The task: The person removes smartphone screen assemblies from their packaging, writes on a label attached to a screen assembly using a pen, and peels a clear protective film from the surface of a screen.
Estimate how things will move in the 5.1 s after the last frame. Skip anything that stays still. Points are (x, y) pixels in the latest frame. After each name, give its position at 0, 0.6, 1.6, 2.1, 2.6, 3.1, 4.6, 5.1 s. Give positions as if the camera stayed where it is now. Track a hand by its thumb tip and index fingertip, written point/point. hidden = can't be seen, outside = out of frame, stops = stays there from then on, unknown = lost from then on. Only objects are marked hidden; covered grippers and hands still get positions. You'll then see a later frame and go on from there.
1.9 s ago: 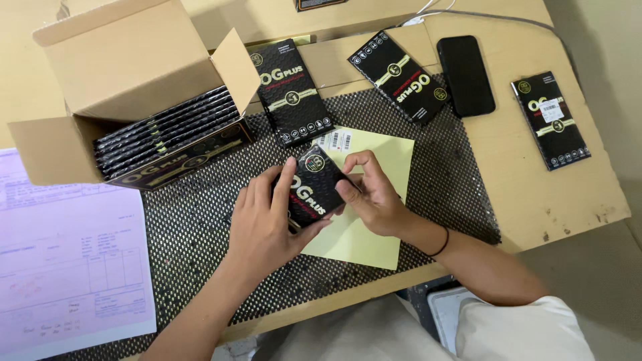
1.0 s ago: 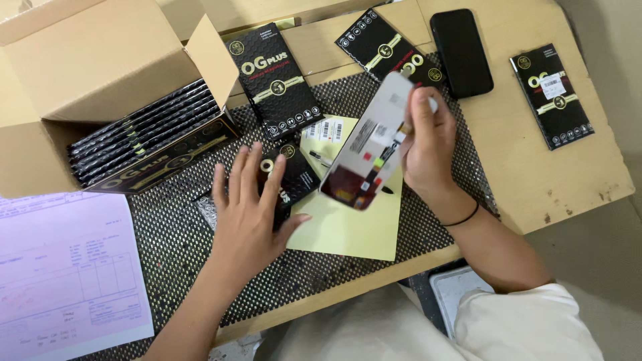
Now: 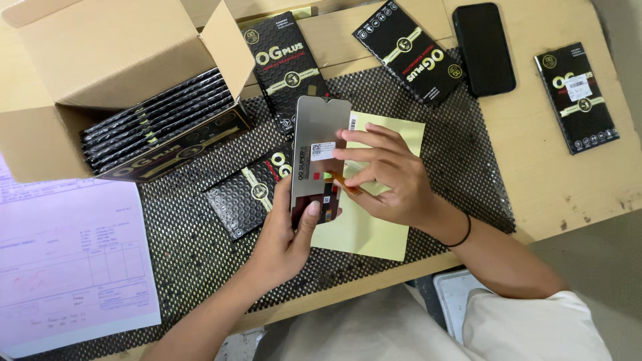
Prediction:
smartphone screen assembly: (320, 163) (295, 149) (330, 133) (328, 136) (360, 103) (376, 83) (299, 192) (306, 185)
left hand: (313, 205)/(312, 170) (319, 230)/(290, 164) (320, 223)/(345, 235) (340, 228)/(341, 212) (343, 225)/(348, 213) (344, 237)/(347, 219) (326, 235)/(331, 236) (321, 224)/(335, 218)
right hand: (334, 182)/(347, 188) (356, 200)/(349, 134) (345, 190)/(340, 183) (338, 193)/(333, 184) (366, 162)/(360, 151) (380, 124)/(372, 118) (332, 204)/(323, 219) (333, 213)/(326, 222)

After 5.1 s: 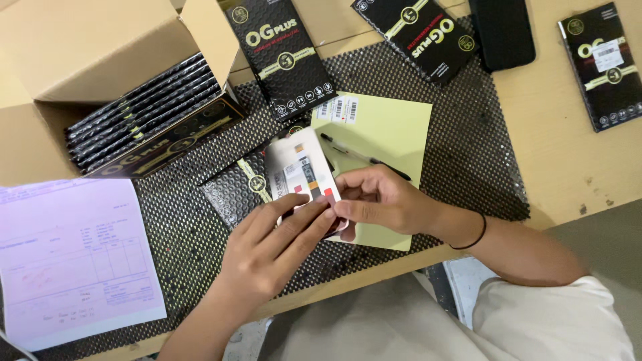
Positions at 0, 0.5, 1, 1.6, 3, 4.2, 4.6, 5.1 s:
smartphone screen assembly: (303, 180) (265, 157) (325, 137) (277, 113) (296, 126) (330, 199) (315, 145) (316, 138)
clear printed protective film: hidden (265, 157) (325, 137) (319, 206) (339, 214) (332, 177) (341, 153) (322, 141)
left hand: (320, 222)/(335, 216) (210, 189)/(210, 189) (316, 196)/(292, 153) (293, 191)/(268, 166) (293, 211)/(268, 173) (271, 178)/(298, 175) (272, 179)/(292, 151) (260, 181)/(281, 156)
right hand: (334, 209)/(328, 217) (347, 149)/(339, 135) (384, 93)/(388, 86) (395, 215)/(389, 217) (432, 182)/(424, 176) (419, 142)/(420, 145) (424, 133)/(420, 131) (348, 173)/(345, 162)

